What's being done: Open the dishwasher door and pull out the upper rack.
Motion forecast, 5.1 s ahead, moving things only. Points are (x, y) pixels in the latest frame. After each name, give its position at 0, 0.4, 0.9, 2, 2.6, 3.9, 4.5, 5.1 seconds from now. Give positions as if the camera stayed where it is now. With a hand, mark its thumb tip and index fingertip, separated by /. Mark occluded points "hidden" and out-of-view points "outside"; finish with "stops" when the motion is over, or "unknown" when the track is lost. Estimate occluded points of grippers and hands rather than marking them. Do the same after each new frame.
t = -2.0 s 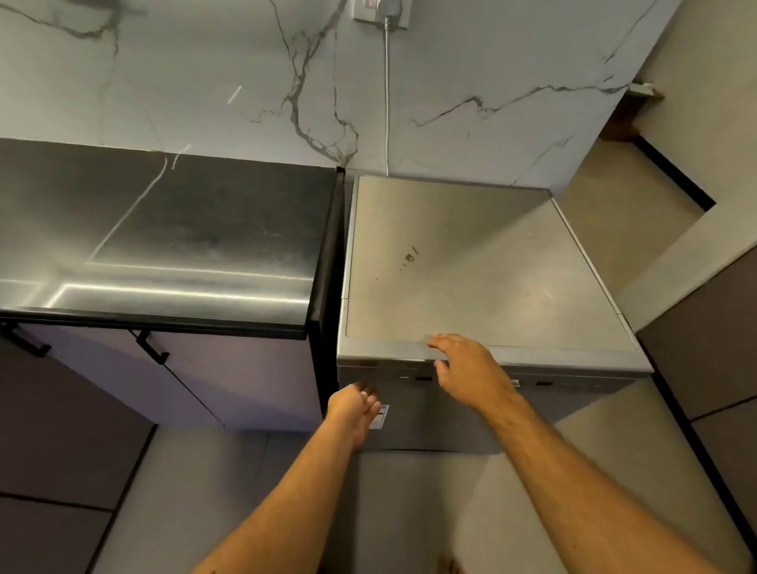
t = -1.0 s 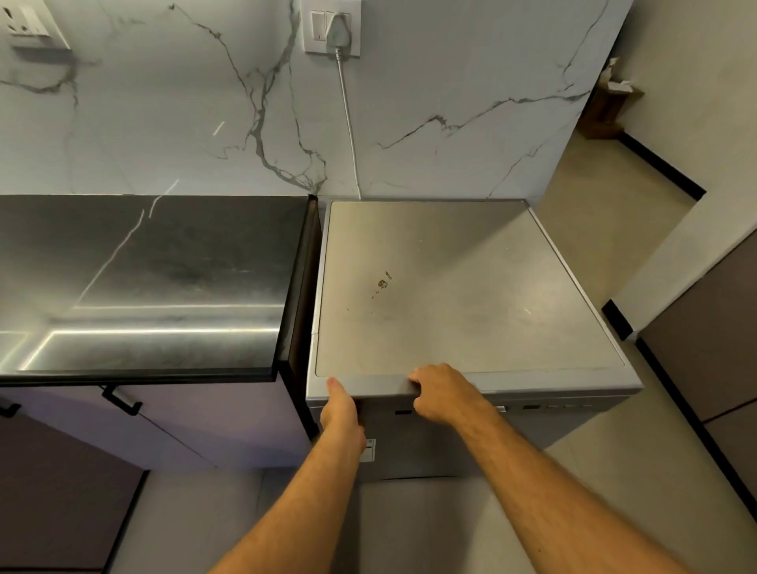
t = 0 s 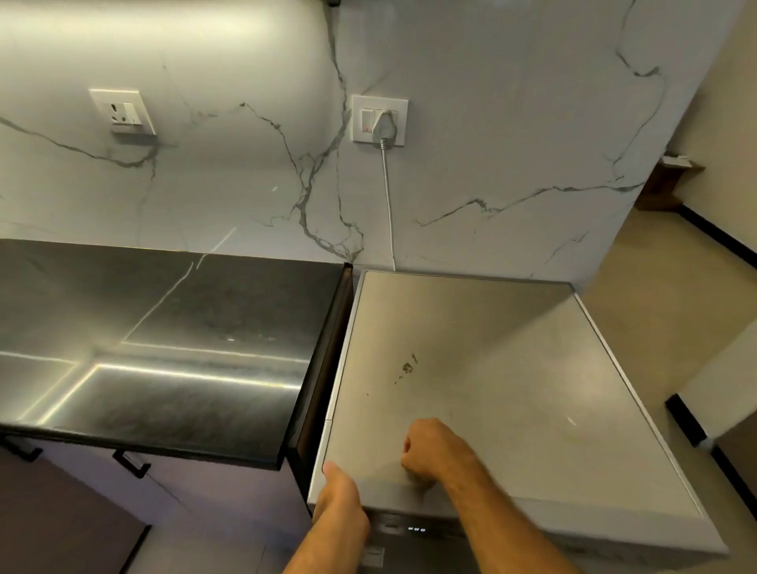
left hand: (327, 460)/(354, 488) (329, 465)/(346, 497) (341, 373)/(322, 405) (364, 170)/(367, 125) (361, 161)/(369, 114) (389, 319)/(385, 276) (406, 431)/(399, 379) (411, 550)/(414, 488)
right hand: (413, 459)/(412, 458) (417, 457)/(420, 465) (391, 392)/(388, 394) (393, 197)/(392, 149) (406, 227)/(408, 188) (450, 318)/(452, 278) (466, 407)/(460, 364) (500, 529)/(495, 478)

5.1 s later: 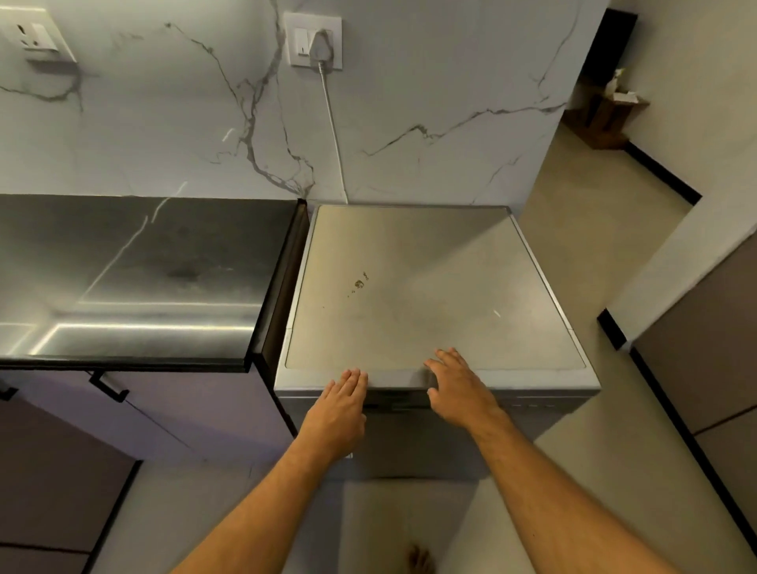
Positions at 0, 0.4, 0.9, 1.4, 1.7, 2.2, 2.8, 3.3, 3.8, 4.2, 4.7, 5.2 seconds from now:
left hand: (361, 410)/(362, 367) (363, 455)/(363, 409) (411, 451)/(416, 429) (403, 440)/(407, 419) (398, 439)/(402, 423) (397, 422)/(393, 419) (357, 382)/(380, 411) (355, 377)/(375, 403) (371, 415)/(378, 425) (381, 432)/(381, 425) (410, 422)/(424, 420) (397, 432)/(402, 395)
right hand: (431, 388)/(430, 355) (438, 432)/(438, 396) (454, 432)/(456, 417) (450, 421)/(444, 407) (459, 404)/(454, 392) (456, 399)/(457, 395) (460, 385)/(449, 391) (461, 386)/(446, 392) (445, 401)/(445, 420) (451, 425)/(471, 436) (444, 421)/(456, 392) (450, 433)/(454, 399)

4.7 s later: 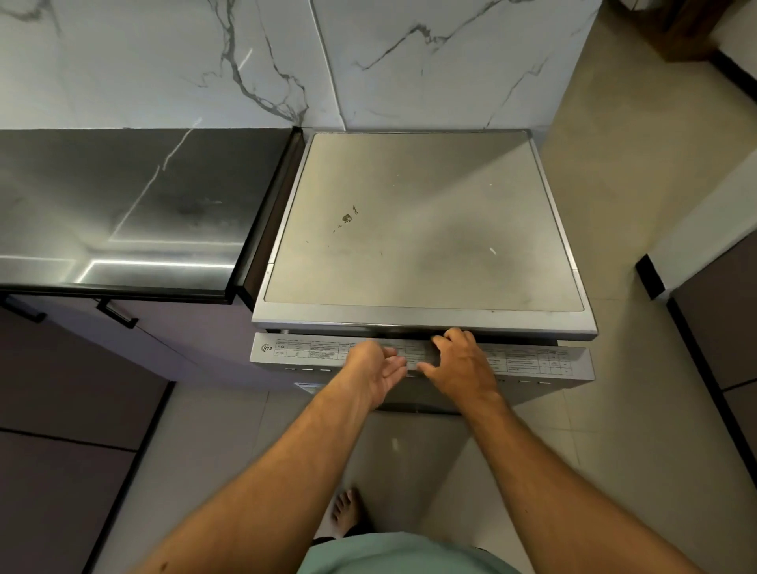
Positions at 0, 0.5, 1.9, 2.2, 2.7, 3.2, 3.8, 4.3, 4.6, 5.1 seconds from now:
steel dishwasher door: (416, 379) (412, 375) (410, 423) (411, 437) (401, 471) (406, 499) (401, 535) (403, 545) (403, 542) (402, 535)
left hand: (380, 357)/(395, 357) (368, 367)/(377, 332) (351, 447)/(349, 387) (351, 466)/(354, 403) (354, 524)/(359, 454) (365, 510)/(359, 496) outside/(359, 568) outside outside outside
right hand: (418, 359)/(436, 331) (424, 370)/(434, 339) (442, 422)/(436, 401) (431, 467)/(421, 405) (426, 528)/(417, 460) (422, 569)/(416, 497) outside outside outside outside

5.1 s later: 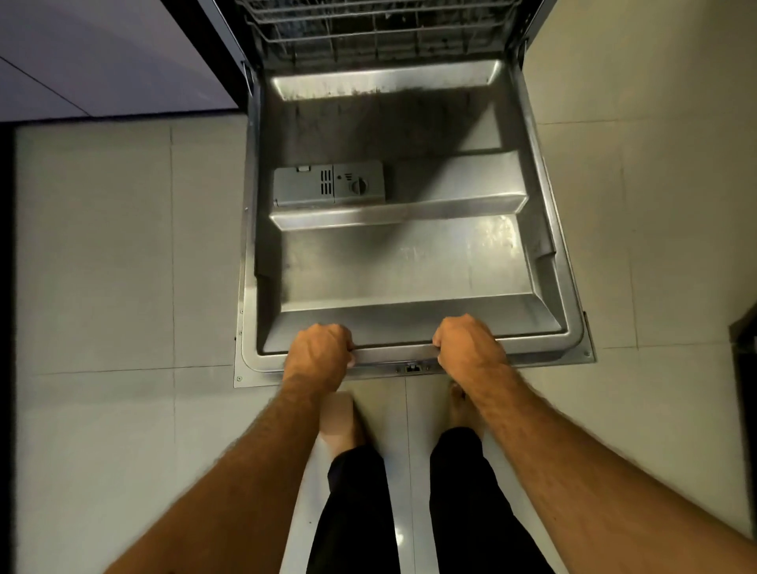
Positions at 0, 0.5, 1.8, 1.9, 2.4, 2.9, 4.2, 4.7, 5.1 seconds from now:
left hand: (353, 355)/(349, 346) (356, 356)/(351, 344) (358, 347)/(354, 343) (362, 348)/(353, 342) (367, 393)/(355, 365) (339, 351)/(325, 297) unknown
right hand: (450, 355)/(445, 353) (432, 358)/(435, 351) (428, 354)/(434, 346) (428, 352)/(435, 342) (440, 378)/(417, 346) (411, 331)/(400, 282) unknown

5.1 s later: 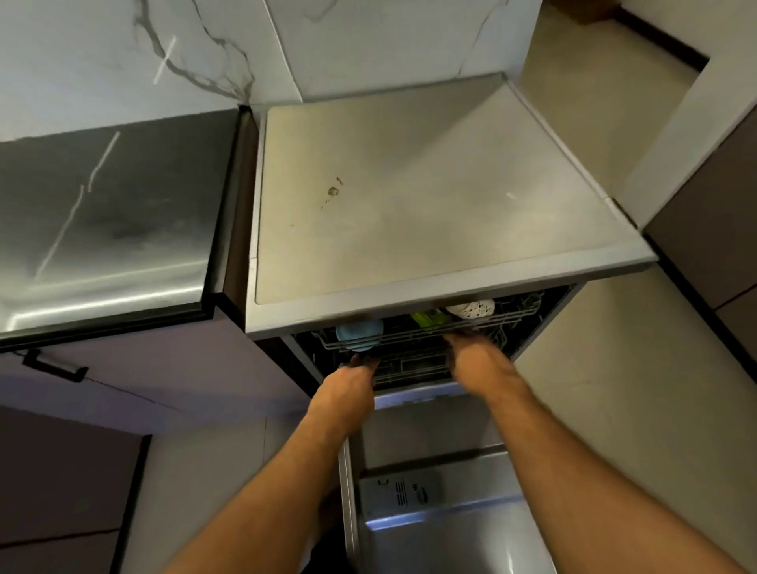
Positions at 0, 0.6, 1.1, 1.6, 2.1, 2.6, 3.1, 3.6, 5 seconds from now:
upper wire dish rack: (426, 323) (425, 334) (426, 339) (444, 363) (442, 369) (443, 373) (451, 388) (458, 413) (465, 442)
left hand: (362, 388)/(376, 356) (381, 360)/(377, 357) (380, 387)/(388, 376) (389, 445)/(399, 435) (397, 462)/(402, 446) (424, 458)/(416, 449) (429, 485)/(416, 475) (436, 518)/(421, 507) outside/(439, 567)
right hand: (456, 358)/(443, 334) (439, 337)/(436, 334) (449, 379)/(442, 378) (476, 436)/(453, 425) (468, 447)/(457, 439) (465, 444)/(476, 432) (476, 469)/(490, 466) (484, 499)/(498, 502) (504, 573)/(510, 559)

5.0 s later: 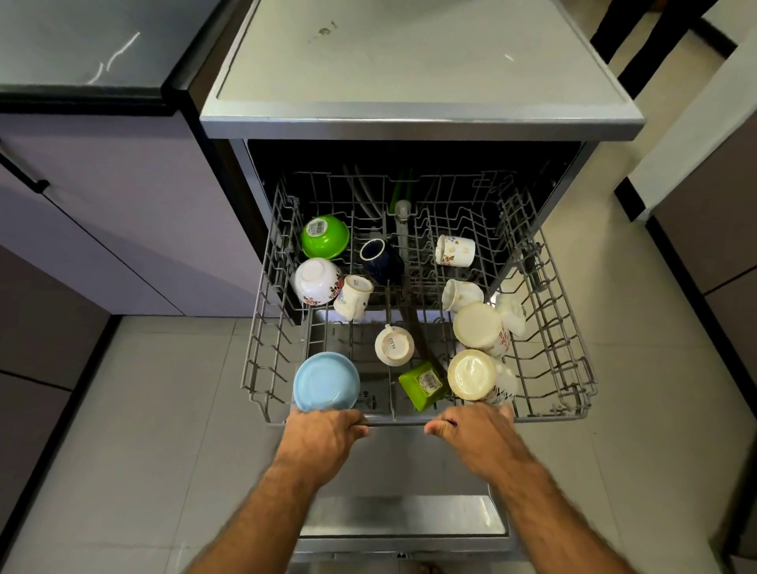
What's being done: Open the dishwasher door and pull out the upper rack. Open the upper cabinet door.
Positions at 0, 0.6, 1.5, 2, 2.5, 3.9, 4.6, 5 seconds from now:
upper wire dish rack: (412, 296) (416, 306) (403, 313) (403, 313) hidden hidden hidden hidden
left hand: (369, 423)/(363, 415) (371, 449)/(360, 411) outside unknown
right hand: (424, 419)/(435, 420) (430, 434)/(439, 418) (218, 304)/(254, 279) outside unknown

